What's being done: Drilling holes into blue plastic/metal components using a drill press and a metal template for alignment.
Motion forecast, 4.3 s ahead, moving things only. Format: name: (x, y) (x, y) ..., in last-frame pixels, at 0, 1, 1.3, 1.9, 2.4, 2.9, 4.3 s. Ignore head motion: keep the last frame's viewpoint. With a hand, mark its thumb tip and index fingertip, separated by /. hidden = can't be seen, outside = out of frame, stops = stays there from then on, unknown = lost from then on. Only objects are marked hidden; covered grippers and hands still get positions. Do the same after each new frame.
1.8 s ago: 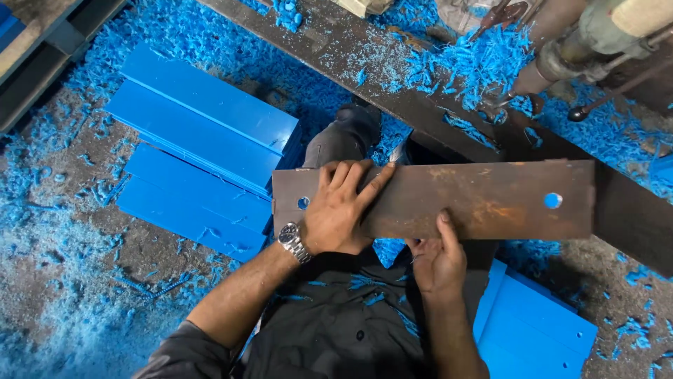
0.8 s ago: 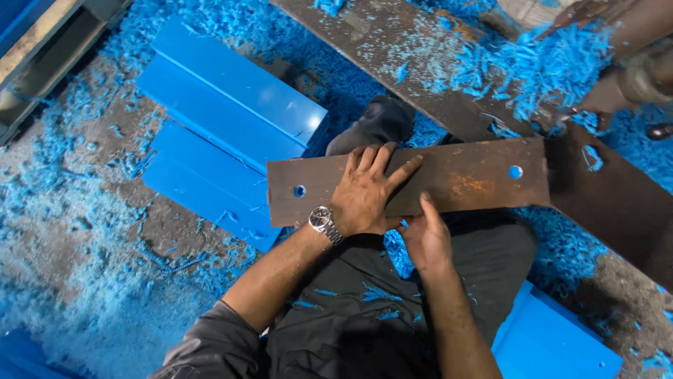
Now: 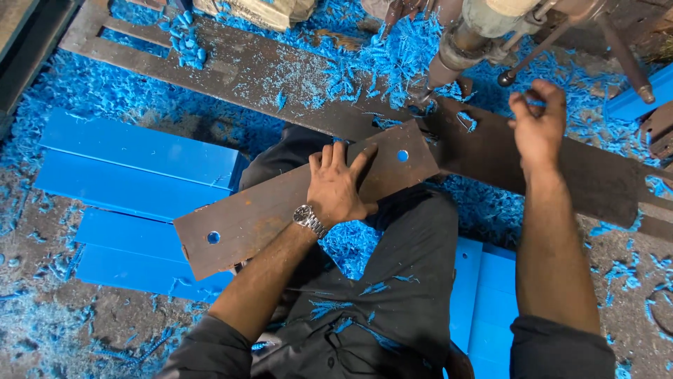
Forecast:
rusty metal template plate with two holes: (307, 199) (331, 175) (335, 160) (332, 154) stops
drill press feed handle: (573, 26) (573, 42) (573, 45) (586, 84) (582, 93) (562, 90) (556, 90)
left hand: (372, 212)/(372, 145) (398, 177)/(386, 109) (403, 162)/(395, 96) (399, 159)/(392, 92) stops

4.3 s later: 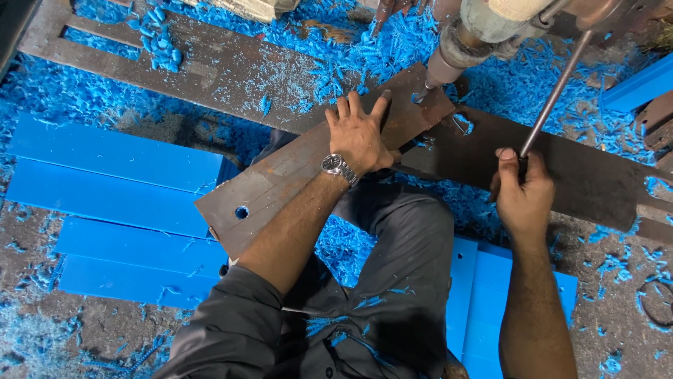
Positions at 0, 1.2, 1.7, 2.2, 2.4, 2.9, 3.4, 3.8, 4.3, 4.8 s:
drill press feed handle: (556, 91) (553, 85) (550, 78) (550, 75) (550, 73) (552, 62) (558, 50) (565, 44) (618, 74) (614, 45)
right hand: (505, 151)/(501, 159) (498, 134)/(511, 139) (496, 124)/(517, 122) (495, 109)/(514, 111) (497, 100)/(520, 99) (501, 82)/(528, 82) (509, 66)/(548, 56) (503, 45)/(522, 31) (636, 40)/(604, 53) (589, 56)/(575, 78)

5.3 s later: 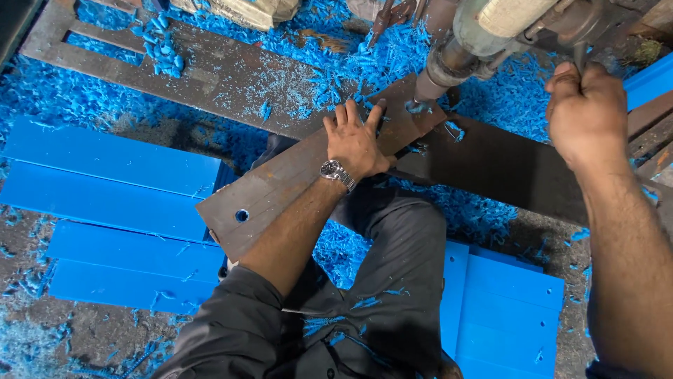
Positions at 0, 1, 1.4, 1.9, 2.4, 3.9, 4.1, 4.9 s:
rusty metal template plate with two holes: (325, 163) (325, 160) (327, 159) (330, 158) (330, 163) (330, 168) (329, 167) (309, 279)
drill press feed handle: (580, 61) (572, 60) (570, 61) (570, 64) (563, 65) hidden (580, 41) (494, 148)
left hand: (392, 164)/(380, 102) (395, 163)/(382, 98) (395, 163)/(383, 99) (398, 163)/(385, 99) (397, 164)/(386, 99) (396, 168)/(385, 103) (396, 172)/(389, 104) (357, 335)/(394, 275)
right hand: (567, 67)/(555, 90) (557, 70)/(549, 83) (557, 74)/(550, 84) (555, 71)/(550, 81) (548, 69)/(551, 66) unknown

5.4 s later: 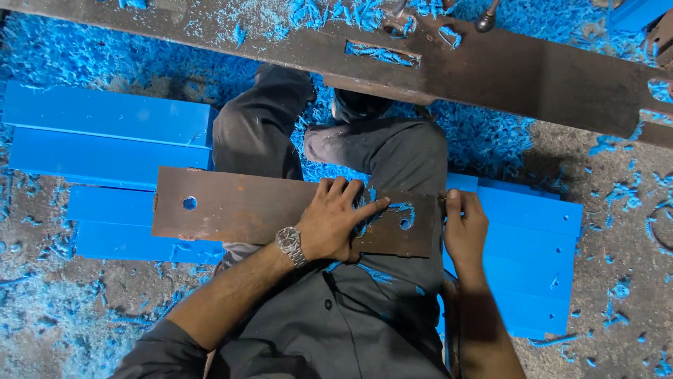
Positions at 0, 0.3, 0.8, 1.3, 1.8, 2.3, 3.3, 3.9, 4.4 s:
rusty metal template plate with two holes: (298, 213) (295, 207) (300, 208) (302, 215) (324, 242) (324, 165) (318, 171) (318, 164) (318, 164)
blue plastic strip: hidden hidden hidden hidden hidden (323, 236) (405, 261) (509, 260) (502, 240)
left hand: (354, 255)/(387, 200) (394, 255)/(408, 217) (301, 140)/(290, 103) (173, 202)/(152, 186) (179, 230)/(170, 215) (189, 155)/(174, 141) (384, 206)/(384, 172) (463, 260)/(469, 236) (460, 255)/(463, 232)
right hand: (451, 192)/(446, 197) (436, 194)/(437, 194) (428, 201)/(439, 199) (428, 216)/(441, 220) (449, 244)/(464, 240) (452, 167)/(459, 167) (412, 297)/(422, 229) (491, 269)/(538, 266) (480, 248)/(523, 250)

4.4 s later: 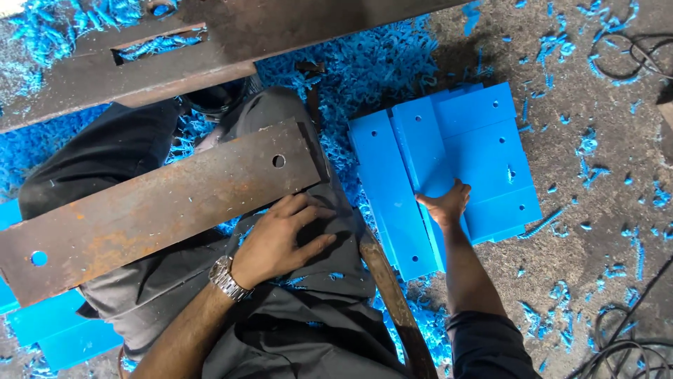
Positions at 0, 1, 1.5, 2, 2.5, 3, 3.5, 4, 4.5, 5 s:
rusty metal template plate with two holes: (161, 210) (161, 210) (161, 210) (219, 202) (197, 223) (171, 232) (190, 216) stops
blue plastic strip: (433, 179) (423, 181) (416, 209) stops
blue plastic strip: outside outside outside outside (22, 310) outside outside (106, 362) (159, 321) (144, 348)
left hand: (330, 242)/(329, 214) (324, 244)/(321, 217) (310, 258)/(309, 230) (109, 309)/(112, 300) (131, 262)/(131, 289) (119, 294)/(132, 291) (92, 372)/(136, 342) outside/(70, 374) (110, 353)/(116, 348) (68, 283)/(67, 277)
right hand: (416, 196)/(458, 178) (373, 214)/(417, 177) (389, 208)/(422, 184) (264, 155)/(262, 139) (138, 246)/(128, 210) (108, 282)/(98, 258) (101, 334)/(118, 316) (317, 194)/(319, 192) (375, 180)/(388, 179) (337, 151)/(349, 144)

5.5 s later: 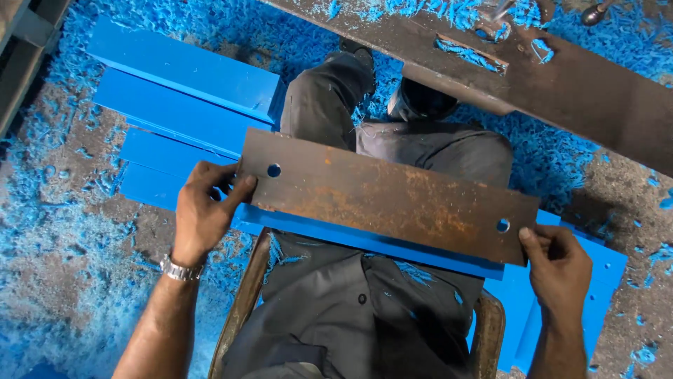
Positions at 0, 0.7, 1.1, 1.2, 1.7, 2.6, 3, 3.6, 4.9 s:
rusty metal template plate with two holes: (387, 196) (380, 222) (374, 221) (371, 223) (350, 143) (345, 86) (380, 70) stops
drill press feed handle: (597, 12) (597, 12) (597, 12) (597, 12) (597, 12) outside outside outside outside
left hand: (250, 182)/(239, 165) (261, 209)/(246, 183) (363, 257)/(396, 205) (363, 259)/(404, 206) (346, 186)/(376, 120) (358, 136)/(370, 70) (389, 116)/(404, 51) (429, 95)/(445, 12) (433, 91)/(443, 18)
right hand: (525, 232)/(534, 230) (505, 256)/(515, 252) (494, 252)/(493, 261) (492, 255)/(490, 259) (489, 152)/(488, 145) (573, 76)/(629, 52) unknown

